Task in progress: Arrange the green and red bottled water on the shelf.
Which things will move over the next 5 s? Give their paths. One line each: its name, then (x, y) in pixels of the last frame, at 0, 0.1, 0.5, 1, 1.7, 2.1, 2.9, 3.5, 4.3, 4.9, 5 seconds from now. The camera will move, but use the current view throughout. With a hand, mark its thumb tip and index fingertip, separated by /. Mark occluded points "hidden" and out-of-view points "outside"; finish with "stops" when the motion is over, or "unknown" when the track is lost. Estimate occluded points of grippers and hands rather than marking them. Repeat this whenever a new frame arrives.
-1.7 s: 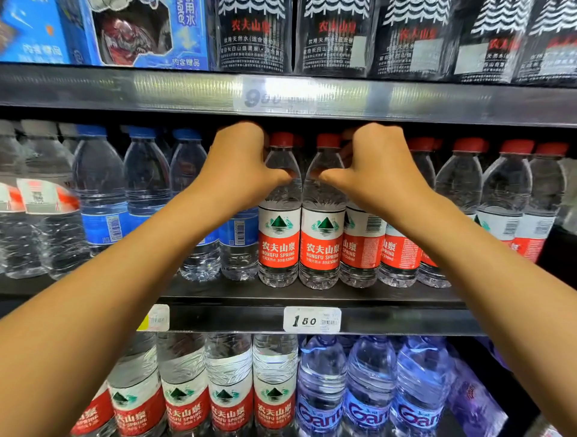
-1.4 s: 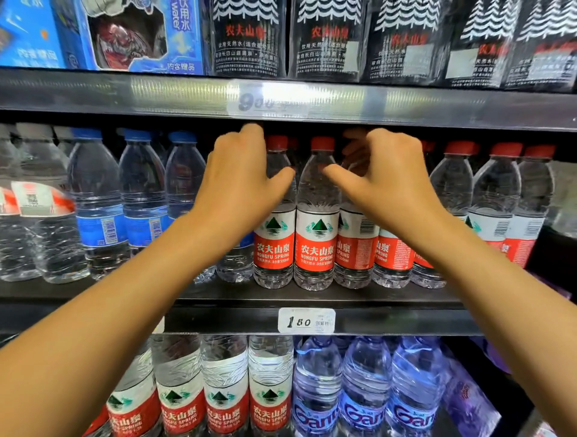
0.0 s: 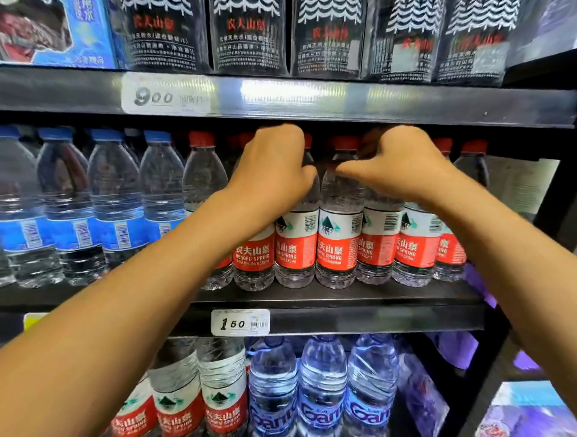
red-capped Nongfu Spring water bottle: (297, 221) (298, 221) (303, 220) (302, 219) (305, 219) (305, 219) (324, 195) stops
red-capped Nongfu Spring water bottle: (340, 220) (340, 220) (342, 219) (342, 218) (343, 218) (342, 218) (346, 232) stops
red-capped Nongfu Spring water bottle: (380, 221) (380, 221) (380, 221) (380, 221) (380, 221) (380, 221) (380, 221) (391, 218) stops
red-capped Nongfu Spring water bottle: (420, 222) (420, 222) (420, 222) (420, 222) (420, 222) (420, 222) (420, 222) (431, 219) stops
left hand: (305, 163)/(285, 166) (298, 160)/(286, 163) (304, 164)/(283, 165) (311, 166)/(287, 168) (327, 176)/(291, 173) (322, 175)/(291, 175) (424, 159)/(400, 147) (388, 162)/(394, 164) (401, 160)/(391, 163) (425, 176)/(396, 166) (420, 179)/(395, 165)
right hand: (332, 165)/(357, 171) (332, 166)/(361, 171) (333, 170)/(359, 173) (333, 166)/(356, 169) (338, 169)/(375, 178) (334, 168)/(364, 171) (433, 163)/(452, 142) (429, 171)/(466, 172) (427, 171)/(454, 177) (419, 175)/(448, 173) (422, 177)/(451, 176)

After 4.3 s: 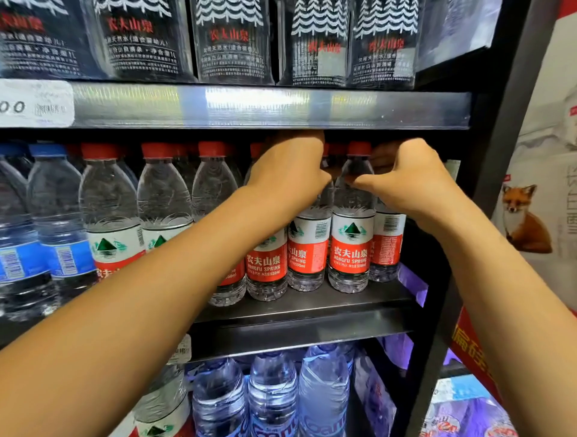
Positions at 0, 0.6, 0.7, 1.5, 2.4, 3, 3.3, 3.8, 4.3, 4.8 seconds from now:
left hand: (322, 166)/(306, 170) (344, 181)/(309, 173) (339, 185)/(308, 172) (337, 189)/(307, 171) (371, 165)/(355, 164) (359, 164)/(350, 160) (359, 164)/(350, 162) (360, 165)/(346, 162) (368, 171)/(346, 165) (373, 173)/(349, 163)
right hand: (348, 176)/(373, 181) (340, 181)/(369, 177) (343, 182)/(372, 179) (343, 178)/(370, 174) (386, 171)/(394, 161) (385, 170)/(387, 166) (385, 165)/(387, 152) (377, 163)/(387, 145) (389, 170)/(393, 156) (393, 173)/(396, 166)

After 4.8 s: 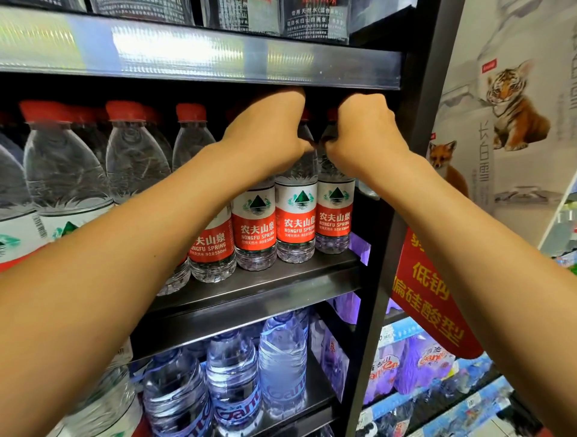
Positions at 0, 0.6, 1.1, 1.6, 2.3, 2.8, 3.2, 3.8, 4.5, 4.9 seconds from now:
left hand: (315, 138)/(290, 126) (303, 146)/(281, 118) (256, 167)/(245, 141) (248, 175)/(234, 128) (151, 218)/(118, 157) (109, 221)/(77, 166) outside outside outside outside
right hand: (333, 138)/(336, 131) (331, 144)/(338, 138) (322, 145)/(339, 136) (324, 148)/(341, 129) (328, 158)/(347, 136) (322, 151)/(345, 118) (135, 269)/(156, 226) outside outside outside

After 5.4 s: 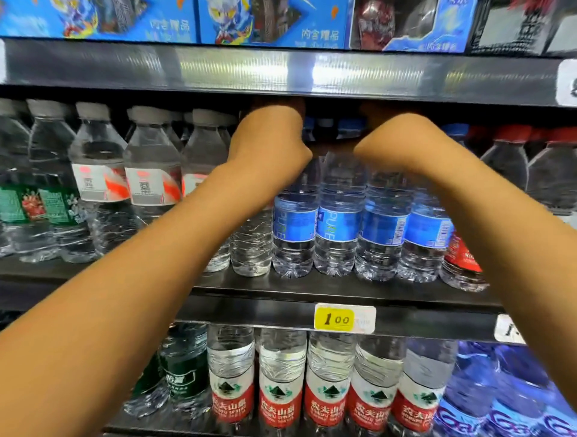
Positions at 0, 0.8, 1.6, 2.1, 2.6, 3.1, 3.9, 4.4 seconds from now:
blue-capped water bottle with blue label: (296, 205) (296, 204) (296, 203) (297, 202) (308, 180) stops
blue-capped water bottle with blue label: (339, 205) (339, 205) (339, 204) (340, 203) (347, 218) stops
left hand: (313, 142)/(299, 117) (293, 142)/(282, 139) (321, 141)/(293, 126) (326, 136)/(297, 127) (380, 150)/(358, 149) (417, 159)/(401, 167) (394, 153)/(388, 152) (400, 150)/(383, 137)
right hand: (358, 152)/(358, 147) (336, 144)/(349, 130) (344, 146)/(354, 144) (340, 141)/(356, 123) (434, 152)/(454, 138) (452, 155)/(508, 163) (444, 153)/(463, 149) (433, 150)/(447, 134)

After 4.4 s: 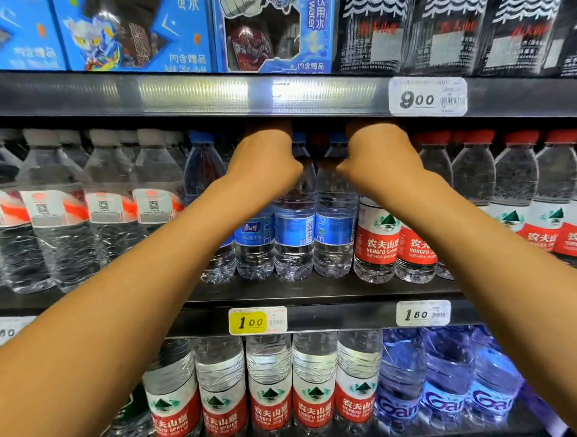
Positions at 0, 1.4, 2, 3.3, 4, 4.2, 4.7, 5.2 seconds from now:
blue-capped water bottle with blue label: (335, 212) (335, 211) (333, 211) (333, 210) (327, 202) stops
left hand: (298, 158)/(285, 147) (309, 161)/(288, 139) (312, 161)/(291, 146) (312, 161)/(282, 161) (216, 184)/(204, 172) (155, 259)/(135, 243) outside outside
right hand: (328, 157)/(341, 141) (338, 159)/(355, 166) (335, 160)/(354, 156) (323, 157)/(339, 134) (313, 174)/(337, 154) (281, 228)/(290, 192) (148, 397)/(166, 342) (49, 331)/(84, 282)

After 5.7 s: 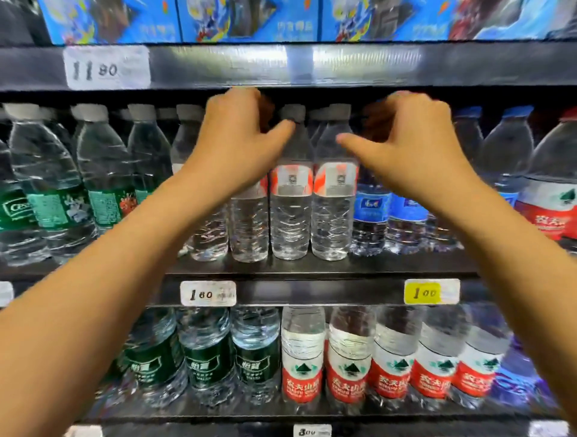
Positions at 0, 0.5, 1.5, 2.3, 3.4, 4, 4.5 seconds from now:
left hand: (288, 120)/(269, 134) (276, 131)/(271, 138) (284, 128)/(274, 130) (292, 128)/(273, 130) (295, 129)/(278, 121) (299, 129)/(275, 139) (275, 121)/(251, 139)
right hand: (342, 132)/(362, 134) (339, 134)/(362, 138) (322, 120)/(342, 136) (324, 128)/(353, 149) (346, 136)/(379, 142) (334, 136)/(360, 147) (337, 128)/(363, 132)

